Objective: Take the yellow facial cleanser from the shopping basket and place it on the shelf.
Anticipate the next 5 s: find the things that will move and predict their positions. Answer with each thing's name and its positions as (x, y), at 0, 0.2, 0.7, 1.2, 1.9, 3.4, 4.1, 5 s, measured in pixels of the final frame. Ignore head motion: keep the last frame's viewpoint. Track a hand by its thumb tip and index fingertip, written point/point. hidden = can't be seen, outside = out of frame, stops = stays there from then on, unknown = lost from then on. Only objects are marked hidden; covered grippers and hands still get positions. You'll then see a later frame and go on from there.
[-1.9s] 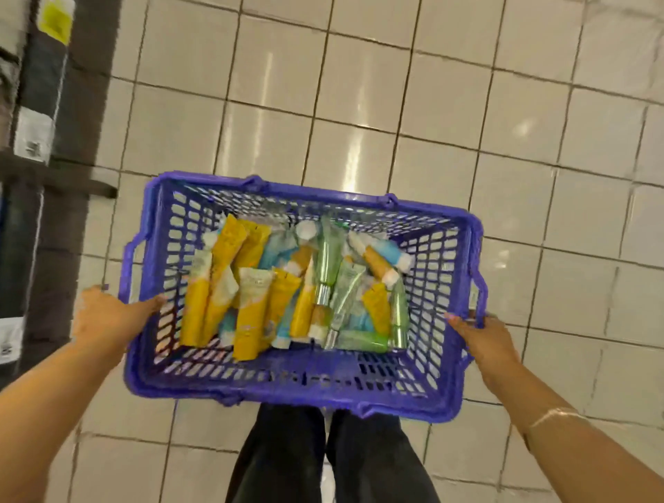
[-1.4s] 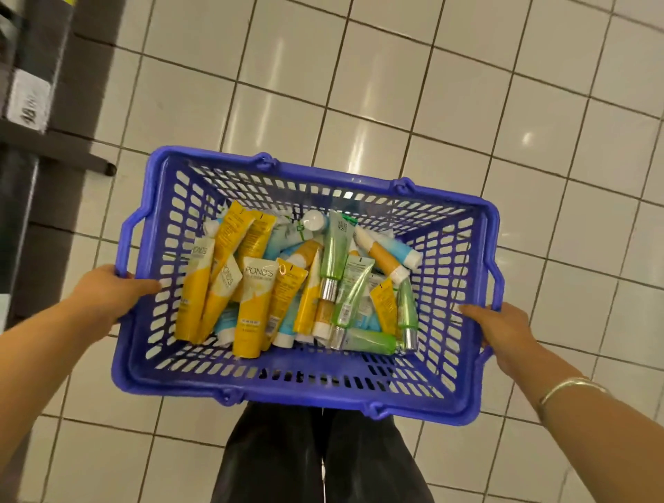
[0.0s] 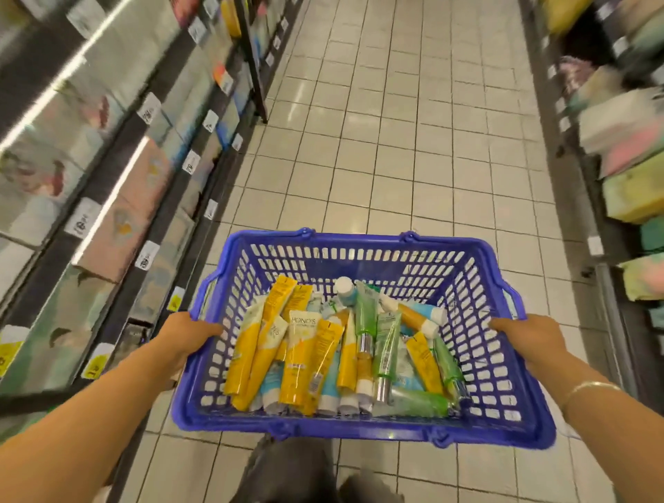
blue shopping basket: (361, 337) (364, 271) (387, 107) outside outside outside outside (369, 2)
yellow Pond's cleanser tube: (300, 358) (300, 358) (300, 358) (300, 358) (300, 358) (300, 358) (300, 358) outside
left hand: (222, 331)/(202, 333) (235, 261)/(220, 262) (286, 86)/(276, 86) outside outside outside outside outside
right hand: (487, 322)/(500, 332) (481, 255)/(496, 267) (483, 96)/(495, 103) outside outside outside outside outside

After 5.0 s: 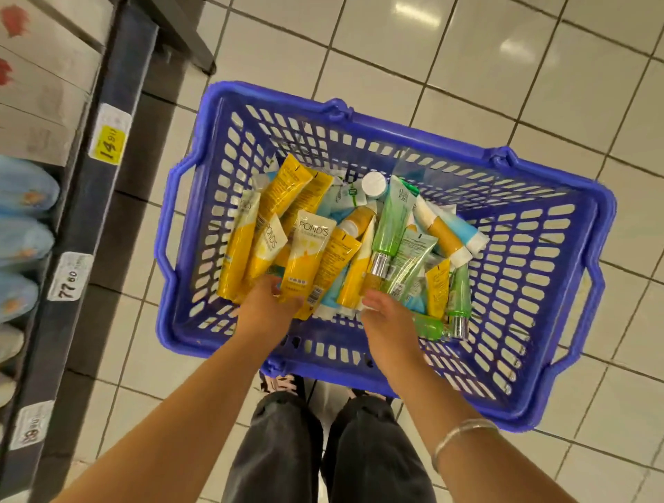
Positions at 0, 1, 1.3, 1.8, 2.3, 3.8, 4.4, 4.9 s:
yellow Pond's cleanser tube: (305, 257) (299, 272) (244, 263) hidden hidden hidden hidden hidden
yellow Pond's cleanser tube: (358, 265) (347, 269) (397, 283) hidden hidden hidden hidden hidden
left hand: (300, 291)/(282, 277) (310, 285)/(309, 277) (267, 300)/(282, 264) unknown
right hand: (367, 309)/(362, 292) (340, 264)/(334, 266) (371, 318)/(367, 280) unknown

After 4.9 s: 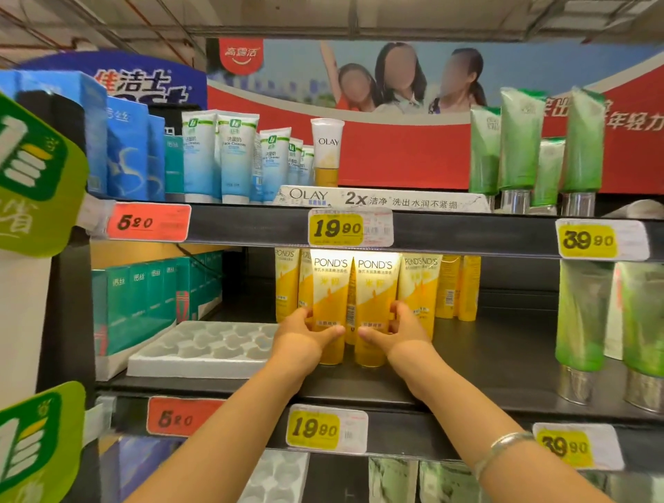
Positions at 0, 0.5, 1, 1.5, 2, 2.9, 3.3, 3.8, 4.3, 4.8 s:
left hand: (345, 324)/(317, 305) (342, 328)/(316, 313) (340, 328)/(308, 307) (389, 400)/(391, 411) outside unknown
right hand: (354, 328)/(375, 304) (357, 337)/(372, 315) (359, 333)/(378, 310) (449, 426)/(444, 421) outside unknown

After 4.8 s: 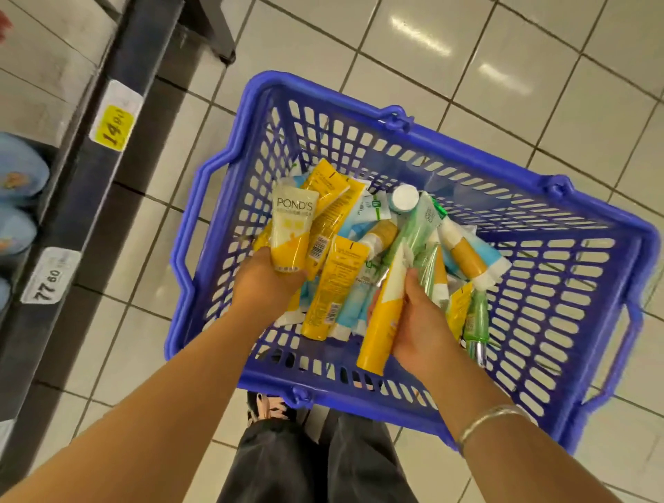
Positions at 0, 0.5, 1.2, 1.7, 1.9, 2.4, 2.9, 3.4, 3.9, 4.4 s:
yellow Pond's cleanser tube: (292, 236) (125, 228) hidden hidden hidden hidden hidden hidden hidden hidden
yellow Pond's cleanser tube: (386, 309) (397, 290) hidden hidden hidden hidden hidden hidden hidden hidden
left hand: (305, 267)/(283, 258) (198, 288)/(198, 242) unknown
right hand: (406, 267)/(379, 279) (386, 286)/(335, 279) unknown

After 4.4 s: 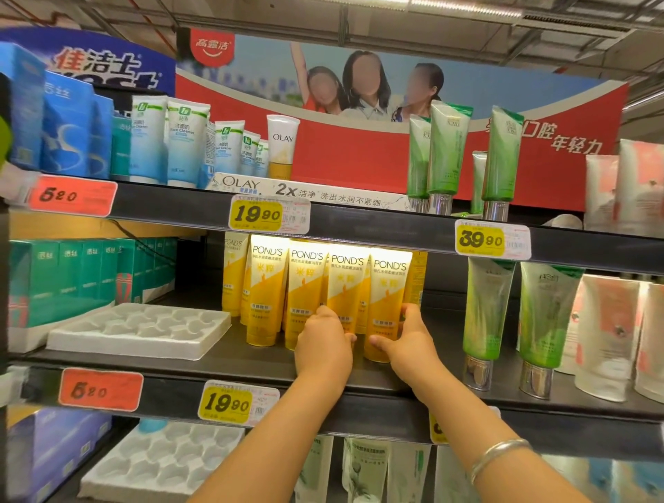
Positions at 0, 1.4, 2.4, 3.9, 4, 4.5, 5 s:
yellow Pond's cleanser tube: (344, 294) (346, 278) stops
left hand: (352, 326)/(327, 313) (492, 470)/(504, 483) outside outside outside outside outside
right hand: (369, 333)/(389, 306) (510, 459)/(503, 454) unknown

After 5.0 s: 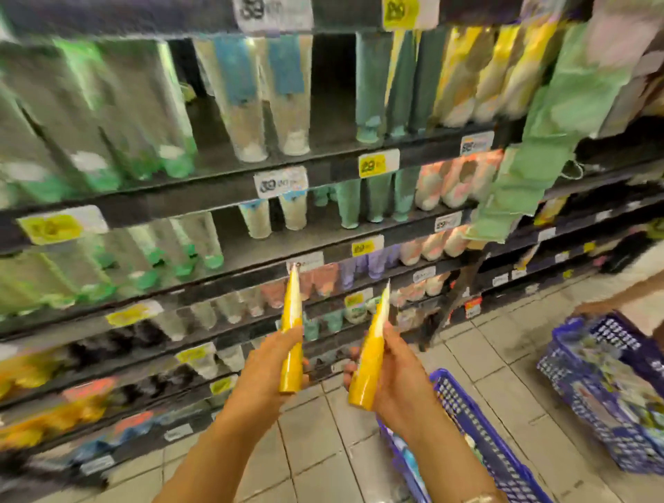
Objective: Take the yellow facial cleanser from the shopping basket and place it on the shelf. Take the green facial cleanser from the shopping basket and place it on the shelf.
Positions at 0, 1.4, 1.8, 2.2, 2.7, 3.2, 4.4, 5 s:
yellow Pond's cleanser tube: (292, 330) hidden outside outside outside outside hidden hidden
yellow Pond's cleanser tube: (370, 347) outside outside outside outside outside hidden hidden
right hand: (379, 325)/(359, 340) outside outside outside outside outside (114, 307)/(101, 310) (434, 493)/(431, 489)

